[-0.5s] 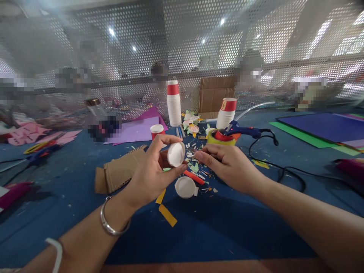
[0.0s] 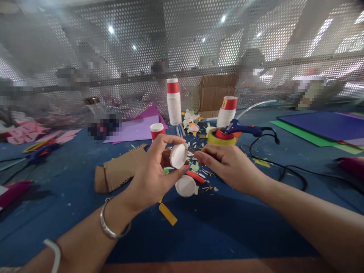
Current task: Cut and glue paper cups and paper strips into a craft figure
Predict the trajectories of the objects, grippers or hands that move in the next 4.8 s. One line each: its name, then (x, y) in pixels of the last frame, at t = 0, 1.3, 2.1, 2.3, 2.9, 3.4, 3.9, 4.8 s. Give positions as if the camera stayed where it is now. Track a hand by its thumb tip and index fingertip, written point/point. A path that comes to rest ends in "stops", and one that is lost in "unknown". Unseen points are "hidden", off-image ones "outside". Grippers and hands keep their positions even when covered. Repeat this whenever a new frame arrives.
cut paper cup base with white round bottom: (178, 156) (176, 154) (173, 150) (173, 150) (177, 155) (179, 158) (178, 158) (184, 164)
thin metal craft blade: (192, 155) (191, 155) (192, 155) (193, 155) (193, 153) (193, 154) (193, 155) (201, 157)
left hand: (191, 167)/(183, 146) (188, 166)/(180, 144) (189, 166)/(177, 141) (189, 165)/(176, 140) (190, 167)/(181, 143) (192, 171)/(185, 148) (193, 175)/(183, 146) (197, 168)/(190, 157)
right hand: (195, 154)/(210, 167) (191, 157)/(209, 170) (193, 156)/(215, 169) (195, 155)/(217, 167) (196, 153)/(216, 165) (196, 154)/(217, 166) (195, 155)/(218, 166) (194, 163)/(199, 169)

